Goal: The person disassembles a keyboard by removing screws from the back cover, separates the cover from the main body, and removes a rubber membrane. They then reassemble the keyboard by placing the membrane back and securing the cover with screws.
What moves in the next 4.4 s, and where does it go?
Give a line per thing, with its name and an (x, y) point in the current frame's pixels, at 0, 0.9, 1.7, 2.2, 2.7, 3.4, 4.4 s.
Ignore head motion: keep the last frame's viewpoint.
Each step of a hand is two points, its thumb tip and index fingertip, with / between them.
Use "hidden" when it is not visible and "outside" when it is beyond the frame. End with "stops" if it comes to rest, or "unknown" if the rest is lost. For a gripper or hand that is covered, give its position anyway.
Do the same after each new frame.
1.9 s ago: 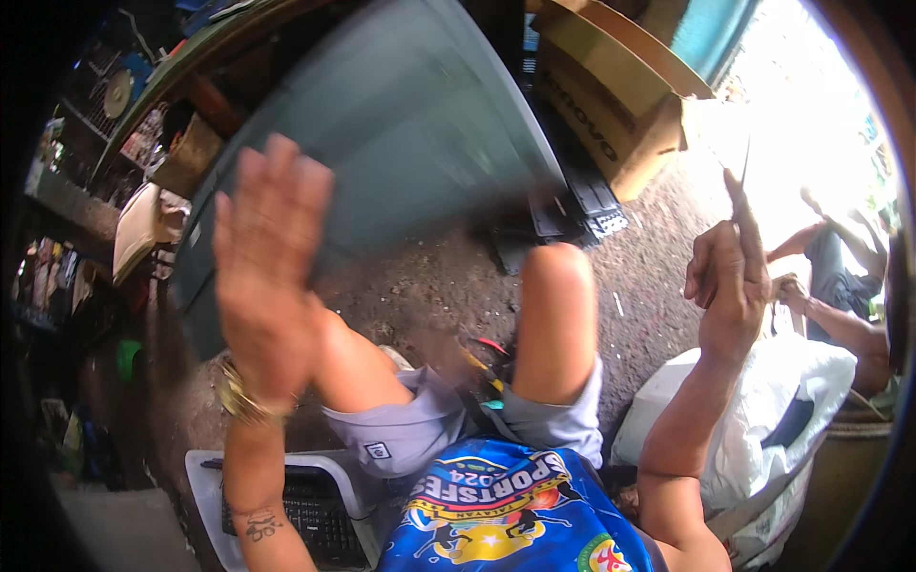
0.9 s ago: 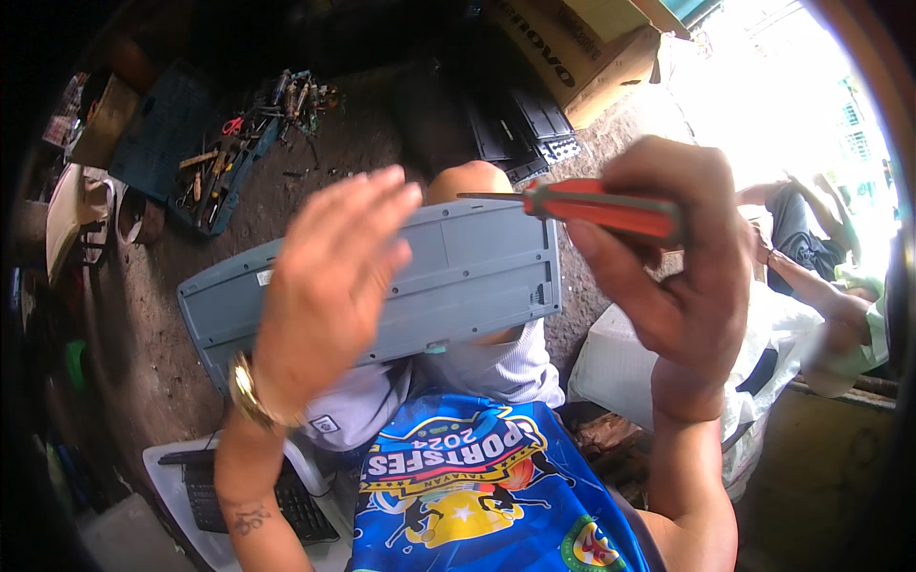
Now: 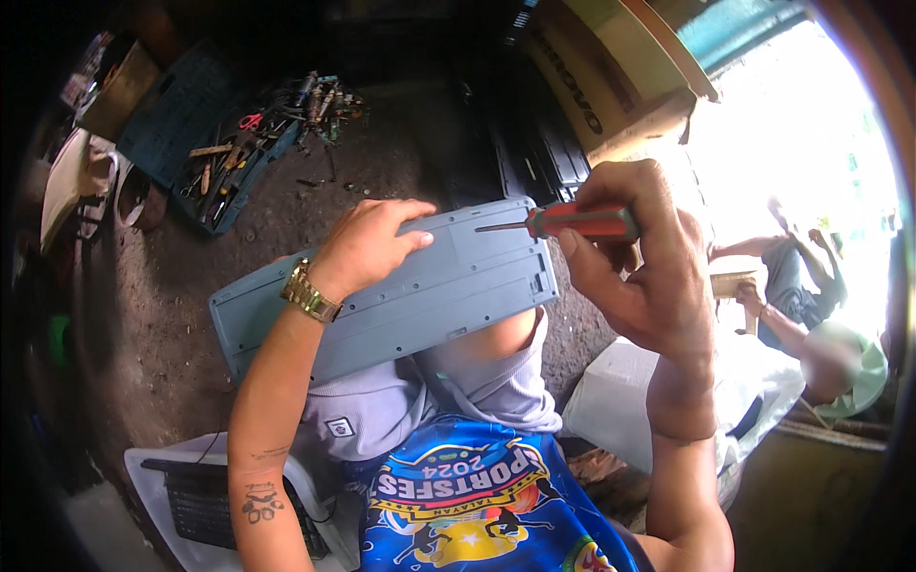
gray-backed keyboard: (394, 290) (418, 288) stops
red-handled screwdriver: (547, 220) (543, 201) (563, 167) (642, 172) (632, 168) (617, 190) (678, 155)
left hand: (434, 225)/(433, 197) (517, 221)/(513, 212) (507, 180)/(495, 169) (614, 202)/(610, 189) (596, 199)/(594, 186) (595, 210)/(594, 197) (585, 105)/(580, 52)
right hand: (564, 231)/(583, 185) (527, 172)/(576, 152) (557, 174)/(576, 128) (642, 177)/(650, 138) (630, 173)/(644, 141) (641, 183)/(650, 171) (689, 185)/(695, 138)

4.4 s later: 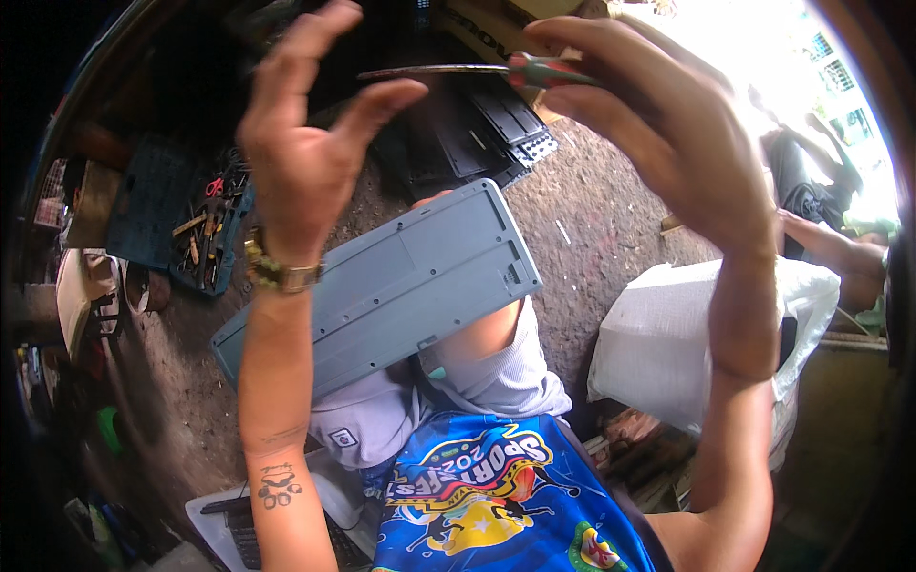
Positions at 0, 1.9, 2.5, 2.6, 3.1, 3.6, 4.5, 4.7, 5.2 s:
red-handled screwdriver: (515, 69) hidden (524, 194) (511, 231) (462, 243) (454, 243) (436, 242) (477, 305) (483, 330)
left hand: (388, 77)/(353, 33) (520, 240)/(512, 219) (498, 227)/(505, 211) (479, 257)/(490, 245) (454, 270)/(460, 261) (436, 276)/(431, 265) (437, 245)/(422, 240) (474, 312)/(464, 300) (471, 333)/(465, 326)
right hand: (551, 96)/(528, 38) (566, 240)/(550, 197) (557, 216)/(553, 166) (540, 245)/(541, 194) (474, 264)/(488, 228) (419, 305)/(426, 263) (438, 279)/(314, 211) (486, 330)/(433, 285) (511, 380)/(495, 347)

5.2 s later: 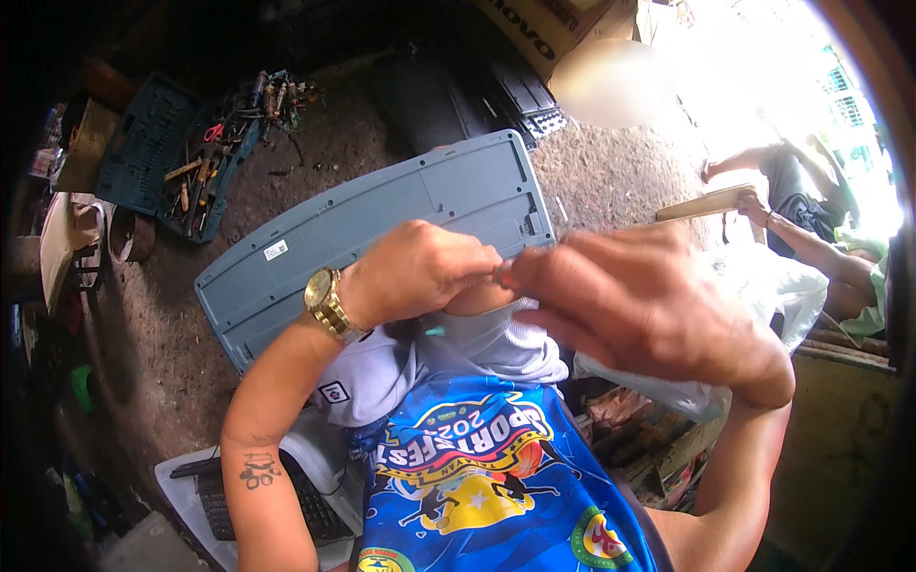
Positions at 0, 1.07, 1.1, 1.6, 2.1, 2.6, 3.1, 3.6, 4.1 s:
red-handled screwdriver: (510, 273) (518, 299) (531, 283) (613, 226) (602, 235) (597, 240) (606, 219) (620, 223) (555, 192)
left hand: (490, 280)/(484, 273) (498, 272)/(504, 252) (504, 261)/(509, 237) (597, 249)/(585, 237) (582, 252)/(585, 240) (578, 251)/(581, 237) (587, 239)/(575, 217) (274, 84)/(294, 71) (309, 151)/(314, 146)
right hand: (544, 321)/(534, 282) (566, 362)/(480, 347) (576, 343)/(500, 315) (661, 241)/(657, 210) (646, 244)/(645, 226) (636, 298)/(625, 242) (659, 247)/(643, 201) (604, 214)/(587, 217) (600, 181)/(594, 183)

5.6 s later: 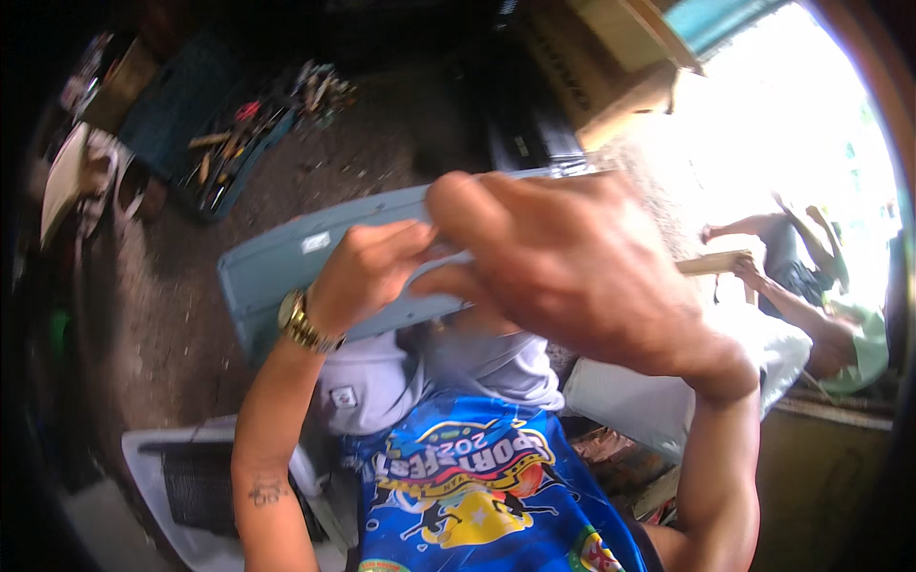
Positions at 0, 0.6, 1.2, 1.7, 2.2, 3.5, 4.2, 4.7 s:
red-handled screwdriver: (441, 246) hidden hidden (640, 190) (421, 140) (371, 178) (341, 263) hidden
left hand: (416, 260)/(431, 246) (412, 251)/(421, 235) (352, 226)/(357, 211) (323, 194)/(326, 151) (390, 193)/(396, 163) (400, 204)/(389, 178) (364, 269)/(352, 262) (359, 292)/(361, 271)
right hand: (448, 270)/(472, 222) (439, 314)/(426, 267) (452, 264)/(419, 216) (668, 110)/(644, 75) (450, 96)/(460, 66) (370, 170)/(346, 139) (348, 258)/(343, 219) (349, 319)/(329, 273)

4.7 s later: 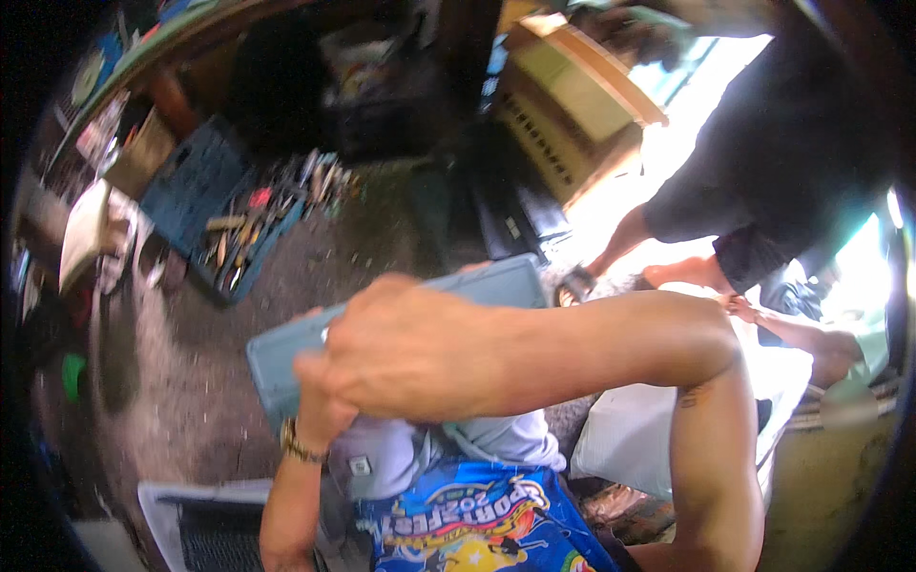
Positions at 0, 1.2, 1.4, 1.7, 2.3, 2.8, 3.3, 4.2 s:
red-handled screwdriver: hidden (531, 269) (490, 309) (448, 322) stops
white paper slip: hidden hidden hidden hidden hidden (702, 99) (675, 172) (485, 293)
left hand: (369, 370)/(369, 353) (351, 372)/(348, 360) (371, 361)/(370, 353) (236, 343)/(231, 337) (215, 386)/(195, 374) (227, 389)/(209, 371) (250, 386)/(240, 364) (478, 329)/(447, 284)
right hand: (358, 387)/(343, 353) (547, 312)/(539, 276) (522, 320)/(507, 294) (486, 308)/(473, 280) (787, 145)/(760, 103) (767, 143)/(731, 87) (702, 159)/(691, 130) (501, 252)/(469, 243)

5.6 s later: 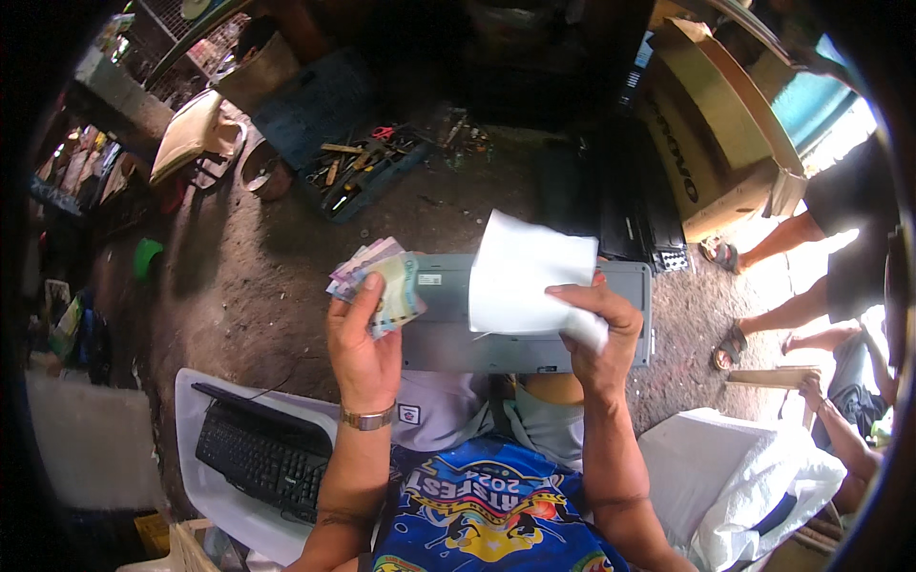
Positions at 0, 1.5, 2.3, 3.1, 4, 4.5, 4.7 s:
white paper slip: (532, 279) (456, 300) (535, 262) (512, 130) (518, 125) (561, 128) (560, 121)
bunch of banknotes: (379, 283) (424, 228) (437, 210) (465, 134) (465, 130) (501, 132) (492, 130)
left hand: (370, 280)/(378, 255) (455, 262)/(465, 240) (454, 209)/(461, 170) (495, 129)/(493, 117) (490, 118)/(489, 118) (527, 113)/(528, 124) (524, 114)/(524, 129)
right hand: (547, 306)/(539, 291) (601, 326)/(591, 323) (547, 271)/(538, 262) (525, 137)/(521, 143) (538, 132)/(533, 144) (581, 133)/(575, 150) (588, 125)/(583, 149)

